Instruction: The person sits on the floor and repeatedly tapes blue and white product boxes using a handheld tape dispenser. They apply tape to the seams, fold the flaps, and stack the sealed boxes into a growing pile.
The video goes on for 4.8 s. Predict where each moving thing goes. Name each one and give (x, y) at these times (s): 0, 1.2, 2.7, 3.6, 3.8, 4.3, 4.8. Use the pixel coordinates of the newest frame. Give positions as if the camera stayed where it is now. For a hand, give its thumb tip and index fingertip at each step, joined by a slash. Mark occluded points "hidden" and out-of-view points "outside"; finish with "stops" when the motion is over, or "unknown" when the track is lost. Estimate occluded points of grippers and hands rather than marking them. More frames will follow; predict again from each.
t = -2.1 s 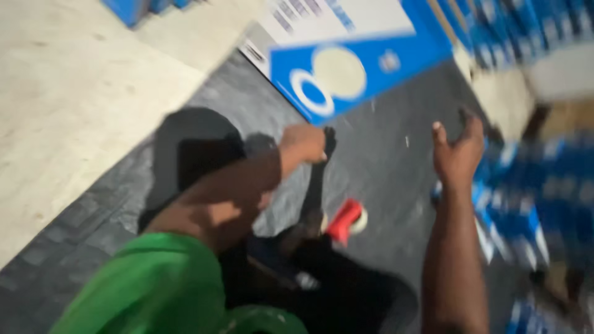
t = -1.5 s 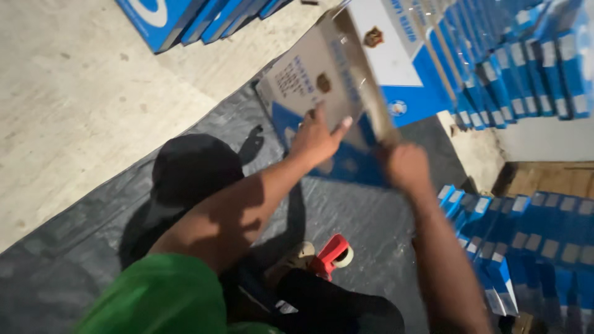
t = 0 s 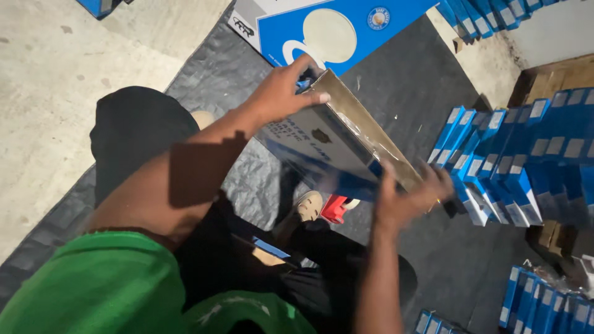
blue and white toilet seat cover box: (334, 144) (339, 148) (349, 155) (338, 164) (339, 161) (330, 137) (334, 135)
left hand: (326, 100)/(315, 73) (325, 109)/(311, 92) (348, 121)/(349, 112) (345, 178)/(368, 144) (348, 174)/(375, 153) (351, 154)/(380, 135) (369, 171)/(395, 145)
right hand: (386, 164)/(422, 167) (414, 197)/(407, 196) (361, 152)/(382, 150) (348, 177)/(376, 152) (372, 194)/(400, 169) (374, 171)/(398, 149) (433, 186)/(426, 158)

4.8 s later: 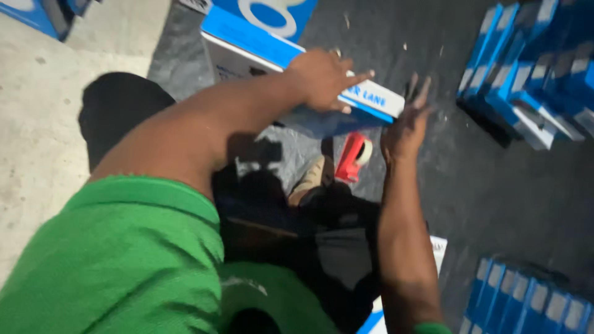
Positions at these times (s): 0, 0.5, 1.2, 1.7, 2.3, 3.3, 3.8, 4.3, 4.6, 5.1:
blue and white toilet seat cover box: (299, 83) (293, 84) (295, 86) (300, 90) (297, 88) (296, 88) (302, 92) (301, 94) (306, 95) (291, 92)
left hand: (346, 114)/(372, 74) (341, 107)/(368, 86) (346, 108)/(360, 79) (340, 107)/(355, 75) (336, 107)/(349, 74) (333, 106)/(348, 72) (329, 99)/(337, 72) (324, 98)/(330, 73) (325, 106)/(351, 87) (339, 112)/(368, 101)
right hand: (430, 111)/(425, 80) (374, 112)/(382, 85) (427, 155)/(431, 146) (343, 166)/(352, 166) (348, 164)/(342, 164) (352, 169)/(347, 165) (346, 178)/(343, 177) (350, 180)/(346, 176) (343, 173)/(339, 174) (436, 181)/(426, 179)

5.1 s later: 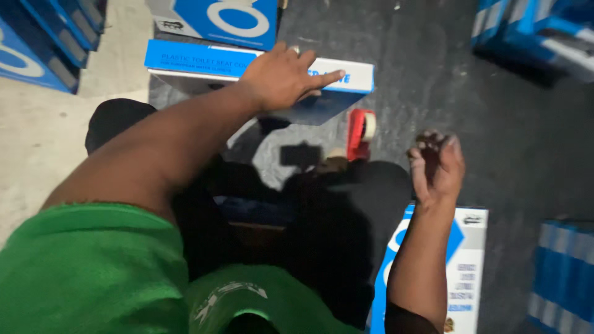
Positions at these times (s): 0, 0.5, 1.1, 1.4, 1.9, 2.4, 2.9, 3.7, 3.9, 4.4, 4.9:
blue and white toilet seat cover box: (262, 85) (268, 86) (277, 87) (271, 85) (276, 85) (307, 73) (299, 66) (296, 55) stops
left hand: (316, 94)/(344, 75) (328, 101)/(353, 80) (325, 95)/(352, 76) (324, 92)/(352, 79) (324, 93)/(352, 79) (289, 74)/(316, 37) (262, 71)/(268, 26) (258, 65)/(251, 28) (255, 68)/(249, 32) (245, 71)/(239, 33) (243, 72)/(237, 33)
right hand: (445, 144)/(434, 144) (373, 99)/(370, 104) (369, 99)/(387, 107) (356, 104)/(387, 74) (373, 80)/(383, 72) (376, 72)/(396, 29) (367, 65)/(396, 9) (394, 137)/(405, 125) (371, 149)/(367, 143) (350, 151)/(360, 146) (358, 145)/(356, 147)

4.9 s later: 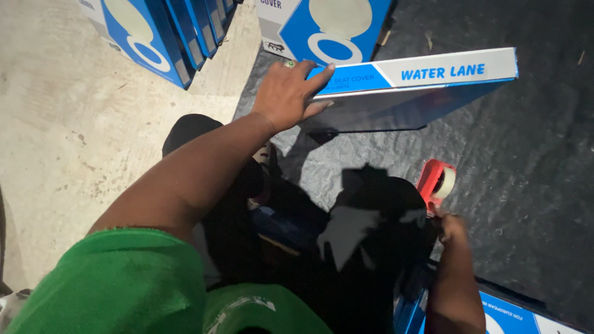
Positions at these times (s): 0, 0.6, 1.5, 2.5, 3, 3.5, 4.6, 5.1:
blue and white toilet seat cover box: (390, 97) (392, 98) (390, 100) (351, 112) (351, 112) hidden (376, 103) (387, 104)
left hand: (327, 104)/(332, 68) (324, 104)/(329, 67) (323, 103)/(329, 67) (308, 98)/(296, 81) (302, 97)/(291, 78) unknown
right hand: (432, 200)/(429, 201) (429, 206)/(437, 213) (417, 204)/(420, 215) (428, 206)/(422, 208) (424, 216)/(418, 213) (421, 218)/(414, 219) (387, 95)/(386, 102) (395, 102)/(414, 108)

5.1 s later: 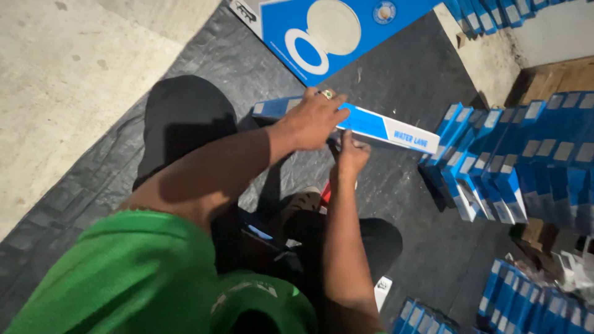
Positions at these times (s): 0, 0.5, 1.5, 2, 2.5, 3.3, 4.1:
blue and white toilet seat cover box: (348, 128) (355, 127) (350, 129) (348, 135) (340, 174) outside (337, 322)
left hand: (325, 136)/(344, 112) (342, 135)/(350, 110) (333, 126)/(346, 94) (307, 133)/(326, 100) (290, 105)/(292, 90) (377, 272)/(381, 263) (321, 265)/(332, 256)
right hand: (348, 127)/(355, 134) (352, 137)/(398, 122) (382, 111)/(392, 105) (381, 147)/(401, 152) (373, 208)/(374, 199) outside outside

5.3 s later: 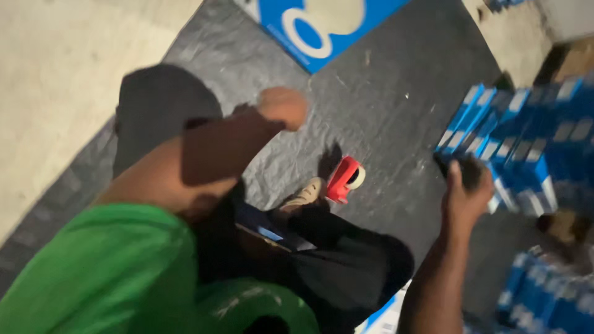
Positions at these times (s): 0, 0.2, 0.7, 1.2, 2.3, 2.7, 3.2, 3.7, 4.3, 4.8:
blue and white toilet seat cover box: (320, 19) (320, 19) outside (294, 128) (297, 80) (330, 124) (327, 142) (319, 151) (338, 149) (329, 163)
left hand: (306, 122)/(302, 115) (324, 98)/(314, 88) (322, 49)/(313, 31) (333, 227)/(357, 166) (293, 39)/outside (310, 85)/(305, 43) (310, 95)/(301, 68) (308, 84)/(283, 30) (333, 108)/(345, 97) (329, 133)/(352, 118)
right hand: (452, 168)/(467, 160) (444, 22)/outside outside (366, 164)/(361, 173) (429, 118)/(468, 108) (420, 176)/(438, 172) (419, 181)/(417, 172) (399, 164)/(438, 161) (375, 143)/(389, 131) (340, 164)/(380, 135)

